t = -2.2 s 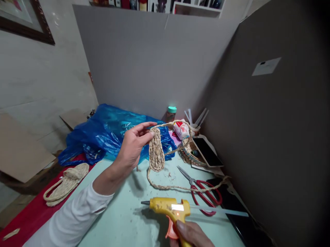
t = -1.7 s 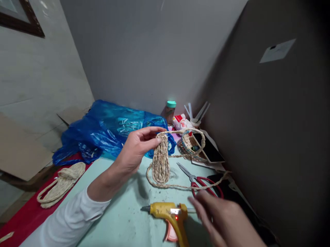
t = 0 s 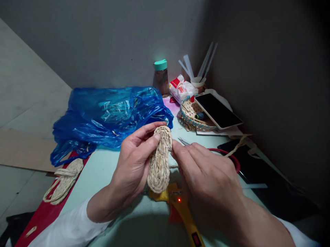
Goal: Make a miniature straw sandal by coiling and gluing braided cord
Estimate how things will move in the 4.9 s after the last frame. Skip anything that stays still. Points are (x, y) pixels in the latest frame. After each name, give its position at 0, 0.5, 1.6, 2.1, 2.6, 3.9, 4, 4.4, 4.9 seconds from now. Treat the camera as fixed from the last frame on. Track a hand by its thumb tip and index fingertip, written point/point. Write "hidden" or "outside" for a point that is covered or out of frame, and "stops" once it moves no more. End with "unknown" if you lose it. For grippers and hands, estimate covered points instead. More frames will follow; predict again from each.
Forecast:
coiled straw sandal sole with trailing braided cord: (160, 160) (161, 161) (159, 158) (164, 157) (178, 144) (186, 163) (187, 162) (188, 163) (191, 176)
left hand: (166, 134)/(164, 124) (165, 135)/(164, 125) (160, 131)/(157, 125) (158, 132)/(156, 124) (153, 120)/(161, 112) (151, 118)/(163, 113) (151, 120)/(163, 112) (175, 157)/(177, 140) (177, 158)/(176, 147)
right hand: (183, 158)/(172, 145) (181, 158)/(171, 146) (162, 168)/(159, 141) (169, 159)/(160, 138) (183, 149)/(171, 131) (193, 164)/(170, 144) (193, 165)/(170, 147) (190, 167)/(172, 156) (193, 153)/(173, 155)

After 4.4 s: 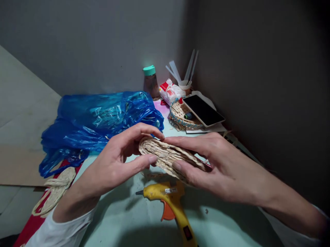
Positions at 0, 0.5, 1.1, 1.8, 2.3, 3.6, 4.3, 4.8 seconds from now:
coiled straw sandal sole with trailing braided cord: (173, 158) (175, 170) (181, 181) (170, 152) (165, 150) (172, 142) (173, 139) (178, 136)
left hand: (161, 154)/(162, 139) (163, 155)/(162, 145) (164, 159)/(164, 148) (165, 148)/(163, 142) (162, 147)/(162, 141) (145, 128)/(152, 127) (142, 126)/(142, 135) (143, 128)/(146, 126)
right hand: (175, 162)/(159, 153) (176, 149)/(159, 153) (184, 167)/(176, 173) (162, 172)/(163, 149) (164, 158)/(162, 146) (170, 147)/(169, 136) (172, 145)/(172, 133) (173, 142)/(175, 127)

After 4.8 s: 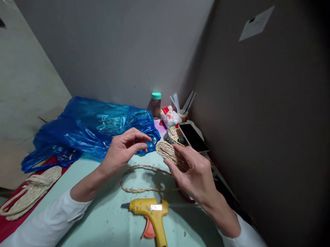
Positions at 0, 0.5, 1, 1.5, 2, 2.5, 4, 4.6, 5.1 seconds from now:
coiled straw sandal sole with trailing braided cord: (172, 156) (174, 158) (172, 160) (166, 166) (166, 167) (166, 168) (164, 172) (163, 170) (166, 155)
left hand: (147, 143)/(150, 142) (153, 151)/(151, 146) (152, 148)/(155, 146) (159, 167)/(164, 153) (158, 169)/(163, 156) (158, 166)/(164, 156) (162, 163)/(159, 158) (162, 163)/(159, 157) (160, 149)/(156, 150)
right hand: (168, 159)/(172, 147) (169, 161)/(172, 148) (168, 166)/(172, 151) (163, 171)/(164, 159) (162, 173)/(163, 161) (162, 171)/(162, 160) (171, 164)/(166, 165) (170, 163)/(166, 168) (172, 158)/(171, 142)

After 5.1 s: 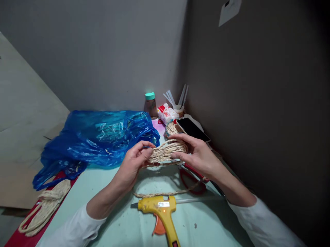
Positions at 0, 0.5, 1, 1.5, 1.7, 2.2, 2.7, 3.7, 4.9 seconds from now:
coiled straw sandal sole with trailing braided cord: (166, 152) (166, 157) (166, 158) (181, 135) (186, 132) (174, 143) (150, 169) (110, 212) (97, 221)
left hand: (157, 147)/(155, 149) (159, 152)/(159, 167) (172, 172)/(167, 170) (155, 161)/(154, 164) (141, 147)/(139, 152) (128, 193)/(102, 239) outside (100, 231)/(110, 232) (95, 234)/(97, 243)
right hand: (172, 154)/(169, 139) (172, 157)/(167, 141) (171, 160)/(167, 141) (190, 133)/(188, 124) (194, 130)/(192, 121) (185, 141)/(182, 128) (161, 166)/(159, 141) (103, 219)/(125, 229) outside

